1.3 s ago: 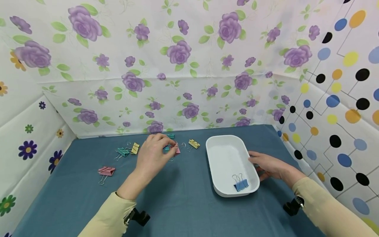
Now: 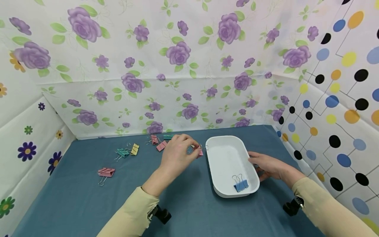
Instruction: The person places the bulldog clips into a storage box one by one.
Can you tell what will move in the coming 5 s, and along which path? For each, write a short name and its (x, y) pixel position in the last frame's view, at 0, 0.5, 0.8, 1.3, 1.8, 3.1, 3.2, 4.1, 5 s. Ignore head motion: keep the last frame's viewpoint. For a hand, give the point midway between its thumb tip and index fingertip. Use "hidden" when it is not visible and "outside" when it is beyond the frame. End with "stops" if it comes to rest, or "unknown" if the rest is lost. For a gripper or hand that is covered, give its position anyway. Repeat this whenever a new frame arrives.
pink bulldog clip: (200, 151) (207, 152) (210, 153) (214, 155) (218, 157) (230, 187) stops
left hand: (198, 149) (204, 149) (207, 149) (211, 151) (215, 153) (217, 155) (217, 155) (214, 151) (205, 150)

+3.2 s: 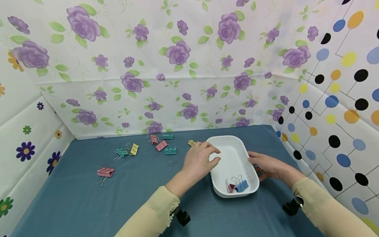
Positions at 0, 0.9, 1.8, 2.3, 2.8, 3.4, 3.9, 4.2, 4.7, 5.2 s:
left hand: (217, 155) (214, 151) (205, 150) (199, 149) (191, 148) (182, 149) (174, 148) (171, 147) (163, 147) (160, 146)

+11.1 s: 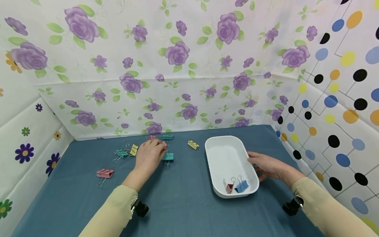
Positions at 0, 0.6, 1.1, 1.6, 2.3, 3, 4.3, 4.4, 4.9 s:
teal bulldog clip: (168, 157) (168, 155) (169, 153) (172, 151) (186, 148) (199, 151) (216, 155) (217, 155) (221, 158)
left hand: (164, 148) (164, 147) (165, 147) (167, 144) (181, 140) (195, 143) (212, 146) (213, 146) (218, 149)

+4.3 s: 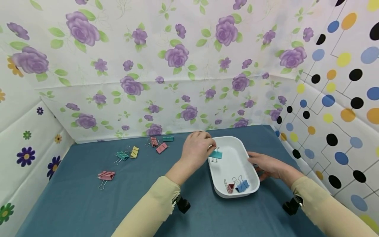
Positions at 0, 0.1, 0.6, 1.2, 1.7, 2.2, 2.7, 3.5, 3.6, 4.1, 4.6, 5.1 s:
teal bulldog clip: (216, 155) (217, 155) (221, 158) (222, 157) (219, 168) stops
left hand: (212, 146) (214, 147) (218, 149) (219, 149) (221, 149) (216, 143) (213, 145) (202, 143) (201, 143) (192, 143) (174, 144) (161, 146)

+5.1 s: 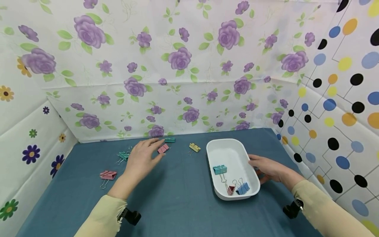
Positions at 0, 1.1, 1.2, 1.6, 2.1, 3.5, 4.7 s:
left hand: (163, 147) (117, 152) (113, 153) (105, 163) (104, 170) (102, 176) (102, 177)

